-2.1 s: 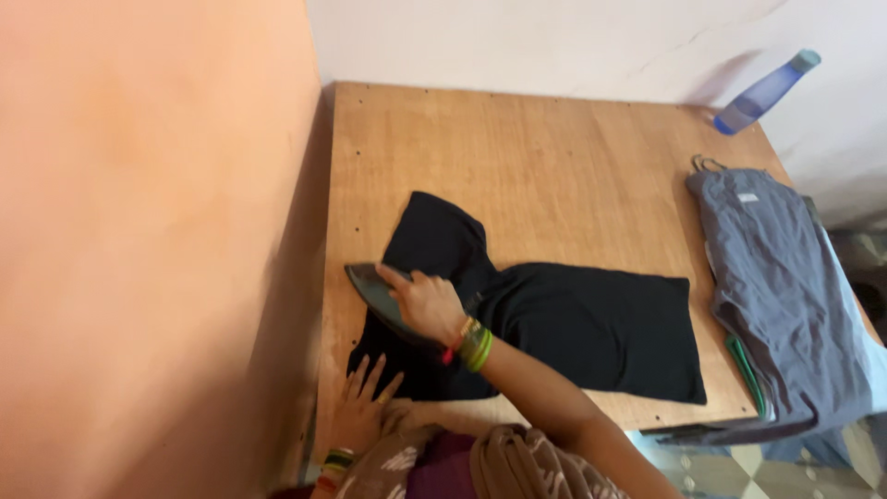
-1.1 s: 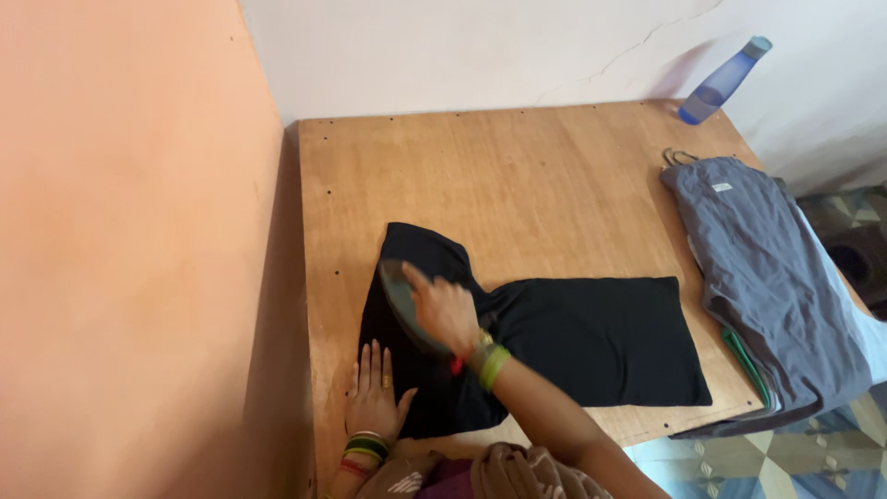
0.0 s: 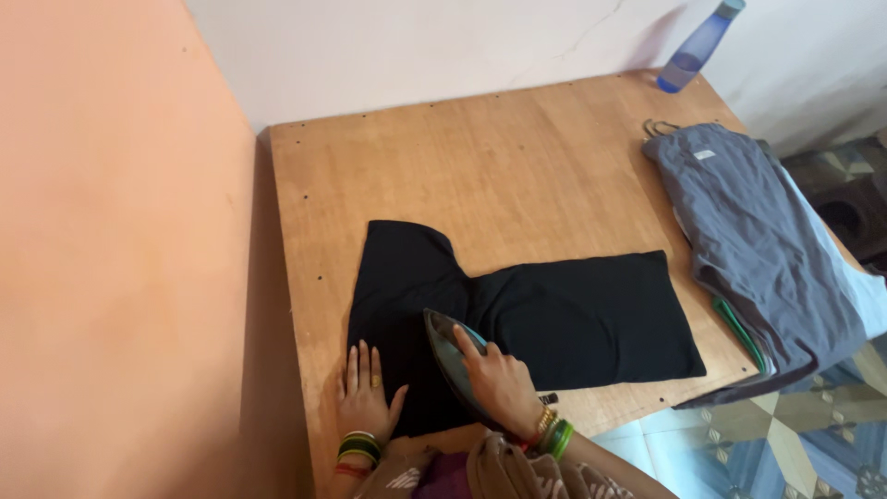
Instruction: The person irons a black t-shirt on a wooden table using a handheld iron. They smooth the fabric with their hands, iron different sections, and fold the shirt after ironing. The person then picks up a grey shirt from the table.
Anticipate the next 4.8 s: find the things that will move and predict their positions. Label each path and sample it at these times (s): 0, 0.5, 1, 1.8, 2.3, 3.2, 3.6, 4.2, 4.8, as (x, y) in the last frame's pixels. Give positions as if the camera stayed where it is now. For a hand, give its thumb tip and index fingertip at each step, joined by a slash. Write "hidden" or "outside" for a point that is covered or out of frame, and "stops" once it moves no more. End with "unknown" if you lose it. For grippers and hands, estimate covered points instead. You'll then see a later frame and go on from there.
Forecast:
teal and black clothes iron: (464, 363) (499, 377) (619, 351) (704, 281) (721, 353) (672, 324) (594, 299) (631, 272) (691, 274)
left hand: (404, 384)/(370, 347) (398, 390)/(369, 354) (396, 389)/(373, 358) (363, 378)/(362, 360) (480, 380)/(459, 352) (473, 393)/(437, 367) (472, 396)/(437, 365) (463, 404)/(430, 367) (465, 404)/(431, 367)
right hand: (465, 359)/(458, 320) (492, 363)/(486, 327) (628, 335)/(621, 302) (714, 272)/(700, 240) (734, 361)/(706, 321) (658, 340)/(649, 299) (578, 287)/(577, 253) (629, 249)/(641, 225) (684, 254)/(700, 228)

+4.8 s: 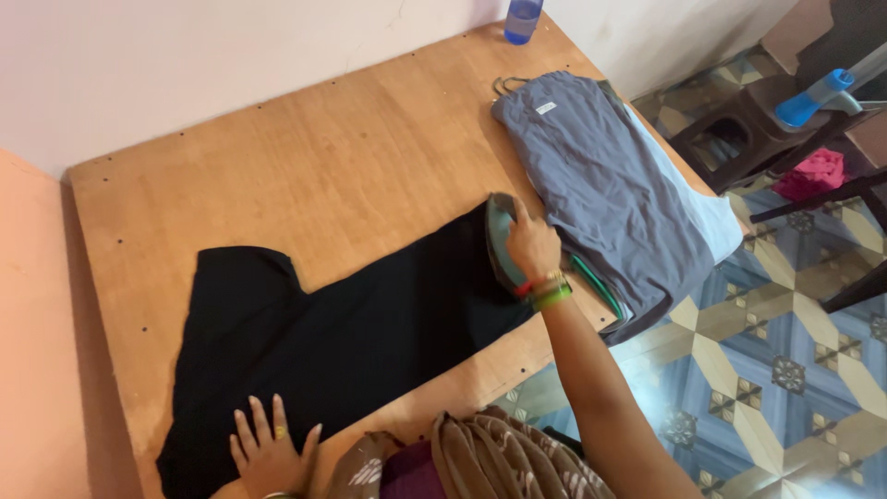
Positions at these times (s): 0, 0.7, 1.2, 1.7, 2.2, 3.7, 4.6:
teal and black clothes iron: (511, 245) (602, 314) (551, 252) stops
black t-shirt: (353, 344) (353, 344) (361, 327) (329, 335) outside (222, 397) (225, 382)
left hand: (317, 426)/(274, 397) (261, 488)/(249, 485) (217, 425)/(230, 400) (153, 485)/(162, 434) outside (317, 483)/(287, 473) outside
right hand: (510, 224)/(520, 194) (602, 299)/(602, 263) (488, 281)/(481, 243) (403, 360)/(382, 349) outside (267, 376)/(259, 350) (328, 425)/(300, 398)

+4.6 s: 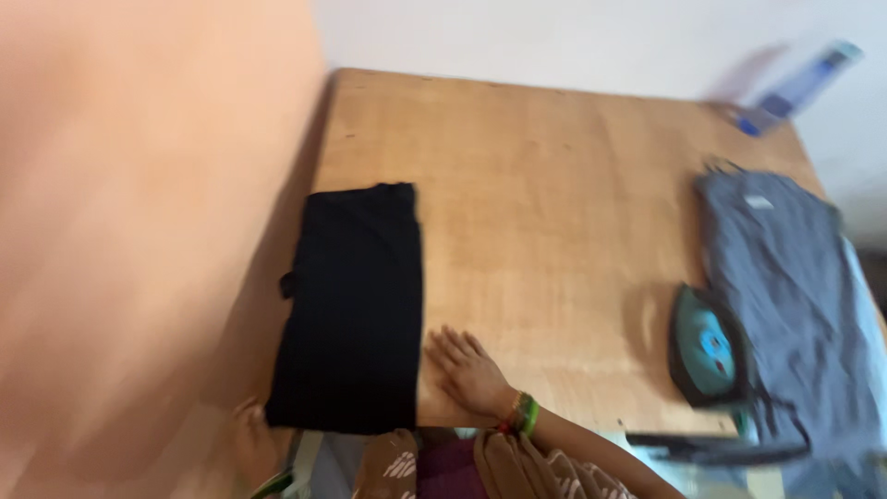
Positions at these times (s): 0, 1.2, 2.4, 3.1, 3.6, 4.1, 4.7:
teal and black clothes iron: (708, 349) (708, 349) (708, 349) (708, 349) (708, 349) (708, 349) (706, 404)
grey drawstring trousers: (783, 305) (768, 323) (724, 332) (649, 280) (585, 197) (531, 294) (531, 294)
left hand: (257, 403)/(256, 395) (603, 379)/(607, 350) (782, 289)/(818, 295) outside (607, 359)/(602, 342) (458, 415)/(445, 398) (450, 388)/(428, 338)
right hand: (436, 380)/(426, 344) (866, 381)/outside outside outside outside (858, 360)/(874, 320) (716, 391)/(715, 351)

